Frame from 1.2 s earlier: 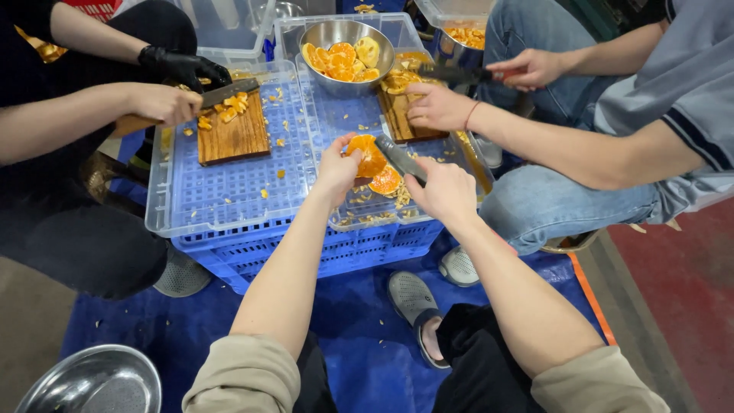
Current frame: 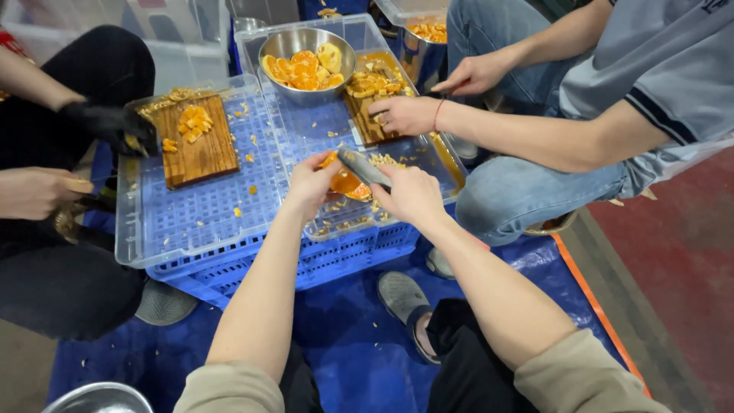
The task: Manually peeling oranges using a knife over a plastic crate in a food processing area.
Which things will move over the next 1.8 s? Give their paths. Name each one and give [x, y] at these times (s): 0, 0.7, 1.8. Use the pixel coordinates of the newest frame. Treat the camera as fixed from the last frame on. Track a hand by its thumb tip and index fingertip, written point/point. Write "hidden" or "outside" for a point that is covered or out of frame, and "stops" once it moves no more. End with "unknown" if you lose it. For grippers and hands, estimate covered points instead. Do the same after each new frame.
orange half: [342, 174] [337, 166] [331, 154]
left hand: [339, 159]/[329, 153] [335, 155]/[325, 155] [323, 146]/[316, 151]

